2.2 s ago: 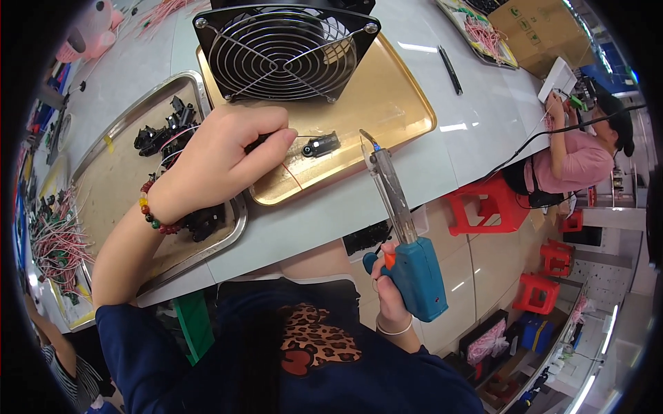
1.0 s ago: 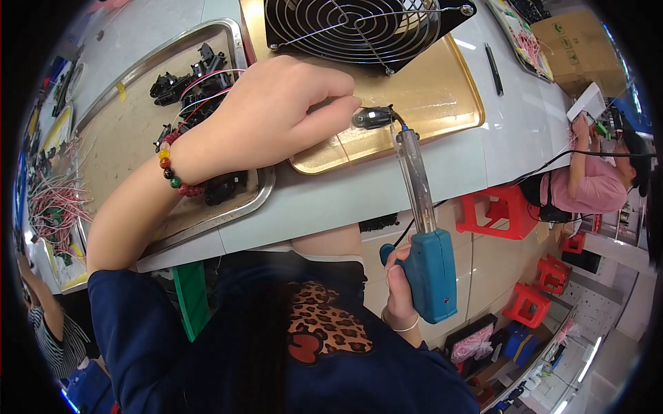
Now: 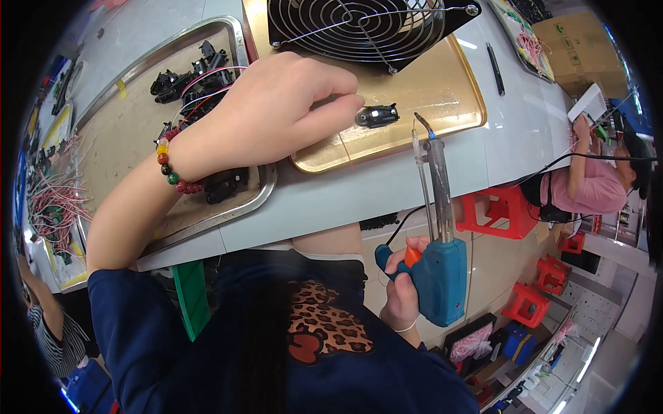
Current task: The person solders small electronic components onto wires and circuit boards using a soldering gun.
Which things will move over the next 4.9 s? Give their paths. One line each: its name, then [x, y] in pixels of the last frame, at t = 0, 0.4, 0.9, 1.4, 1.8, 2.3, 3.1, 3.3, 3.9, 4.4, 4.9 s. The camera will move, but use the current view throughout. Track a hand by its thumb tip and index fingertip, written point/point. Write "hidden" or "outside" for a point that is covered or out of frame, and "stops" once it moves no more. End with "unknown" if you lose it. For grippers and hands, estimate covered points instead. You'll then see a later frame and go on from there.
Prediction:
teal soldering gun: [443, 257] [443, 255] [449, 257] [438, 250] [433, 244] [438, 242] [453, 253] [452, 252] [452, 253] [445, 247] [440, 241]
green circuit board with wires: [321, 101] [321, 100] [338, 94] hidden hidden hidden hidden hidden hidden hidden hidden
left hand: [355, 102]/[316, 107] [355, 102]/[316, 108] [358, 106]/[352, 89] [319, 121]/[324, 114] [325, 115]/[328, 107] [336, 108]/[337, 100] [331, 110]/[336, 101] [332, 109]/[337, 100] [338, 104]/[348, 71] [334, 120]/[339, 111] [327, 106]/[330, 101]
right hand: [394, 277]/[412, 235] [396, 275]/[415, 235] [400, 278]/[419, 235] [400, 261]/[408, 245] [394, 262]/[402, 252] [396, 265]/[405, 242] [407, 276]/[426, 231] [408, 275]/[427, 232] [409, 276]/[429, 233] [407, 263]/[412, 247] [401, 264]/[411, 243]

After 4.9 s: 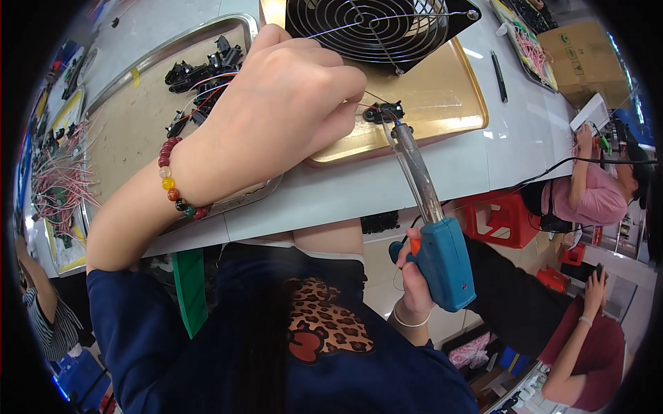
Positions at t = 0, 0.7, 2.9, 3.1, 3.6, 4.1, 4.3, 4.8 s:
teal soldering gun: [441, 239] [447, 236] [457, 237] [461, 240] [465, 244] [468, 234] [459, 235] [500, 245]
small black plastic component: [383, 113] [383, 113] [383, 113] [383, 113] [369, 82] hidden hidden hidden
green circuit board with wires: hidden hidden hidden [333, 74] [321, 50] hidden hidden hidden
left hand: [337, 102]/[341, 97] [340, 104]/[341, 100] [346, 106]/[348, 101] [336, 88]/[339, 70] [326, 59]/[302, 41] unknown
right hand: [403, 261]/[413, 241] [409, 267]/[419, 222] [419, 273]/[431, 225] [422, 271]/[435, 225] [424, 270]/[439, 227] [436, 256]/[447, 214] [429, 256]/[440, 213] [462, 242]/[484, 220]

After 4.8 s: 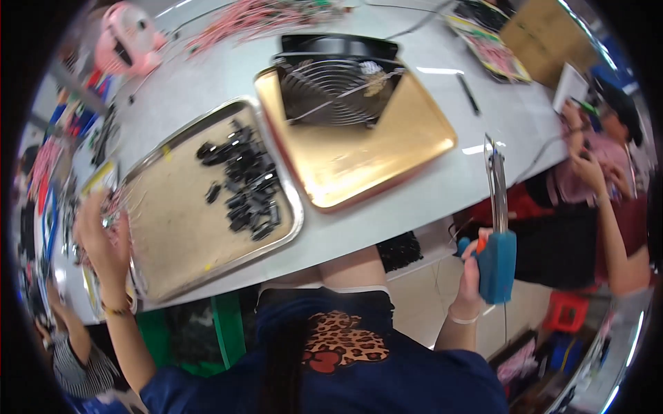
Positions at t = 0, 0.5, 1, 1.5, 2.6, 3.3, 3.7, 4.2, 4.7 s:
teal soldering gun: [499, 248] [459, 130] [450, 122] stops
bunch of wired green circuit boards: [285, 14] [285, 14] [285, 14] [274, 9] [243, 11] [245, 23] [246, 20] [246, 20] [240, 21]
left hand: [118, 214]/[103, 190] [184, 254]/[173, 227] [203, 98]/[203, 77] [343, 22]/[340, 3] [266, 28]/[262, 29] [237, 46]/[230, 43] [232, 43]/[229, 44] [193, 49]/[196, 47] [266, 28]/[255, 22]
right hand: [468, 256]/[485, 232] [452, 163]/[467, 127] [443, 193]/[474, 161] [453, 211]/[453, 201] stops

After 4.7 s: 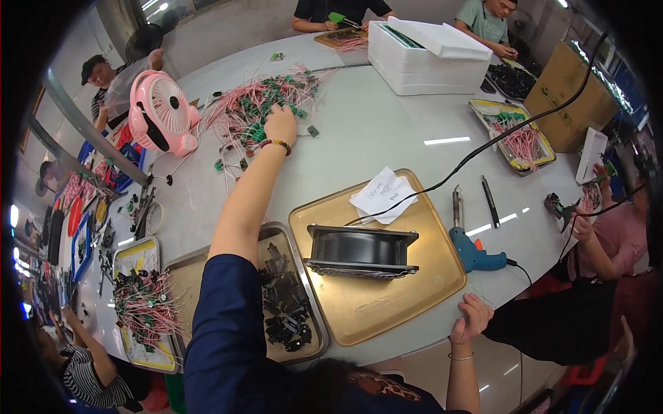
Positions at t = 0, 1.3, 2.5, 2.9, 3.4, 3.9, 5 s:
bunch of wired green circuit boards: [271, 112] [272, 110] [271, 109] [273, 102] [262, 53] outside [181, 27]
left hand: [297, 118]/[285, 112] [299, 115]/[289, 112] [273, 90]/[279, 101] [281, 88]/[282, 98] [264, 27]/[254, 36] outside outside/[169, 12]

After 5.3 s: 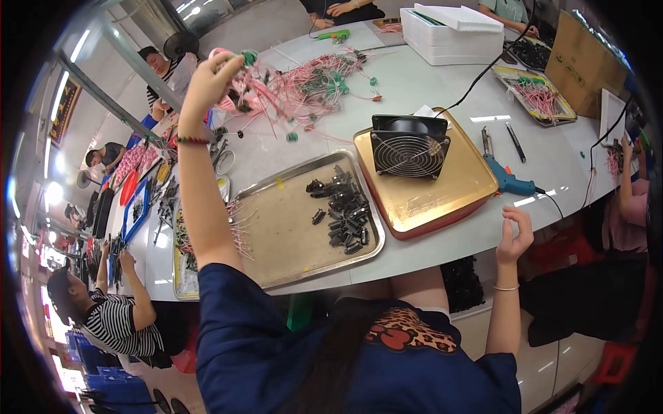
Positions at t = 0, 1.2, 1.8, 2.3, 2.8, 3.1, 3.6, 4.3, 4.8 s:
bunch of wired green circuit boards: [249, 78] [209, 111] [209, 105] [221, 108] [217, 106] [203, 115] [207, 113] [204, 120] [197, 130]
green circuit board with wires: hidden hidden hidden [259, 72] [272, 49] [327, 25] [287, 44] [276, 67] [296, 137]
left hand: [245, 57]/[246, 63] [211, 94]/[219, 98] [203, 102]/[213, 102] [218, 102]/[227, 105] [208, 107]/[217, 104] [194, 114]/[204, 112] [201, 109]/[211, 111] [187, 117]/[196, 113] [177, 129]/[186, 125]
right hand: [507, 221]/[506, 215] [290, 142]/[291, 138] [301, 51]/[304, 52] [249, 40]/[254, 43] [265, 15]/[268, 17] [318, 6]/[319, 8] [283, 7]/[283, 10] [265, 58]/[269, 59] [284, 120]/[288, 120]

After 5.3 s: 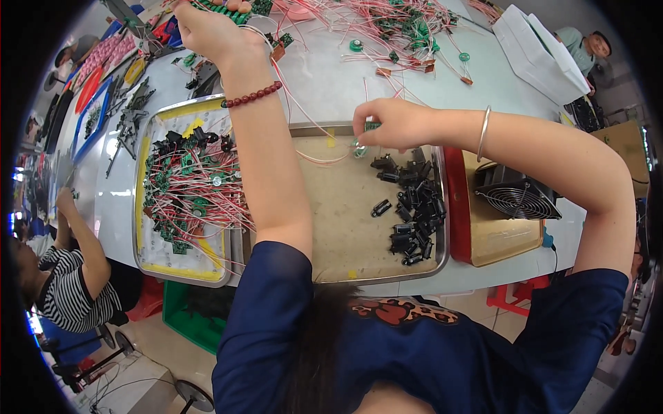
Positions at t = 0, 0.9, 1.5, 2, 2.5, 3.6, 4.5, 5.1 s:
bunch of wired green circuit boards: [228, 12] [278, 12] [276, 1] [244, 15] [249, 19] [214, 7] stops
green circuit board with wires: [362, 145] outside [449, 50] [406, 117] stops
left hand: [174, 4]/outside outside outside outside outside outside outside outside
right hand: [358, 142]/[356, 135] [433, 18]/[431, 15] [426, 54]/[426, 53] [419, 106]/[415, 102] [370, 99]/[352, 95] [437, 68]/[418, 70] [452, 65]/[416, 66] [441, 66]/[414, 61]

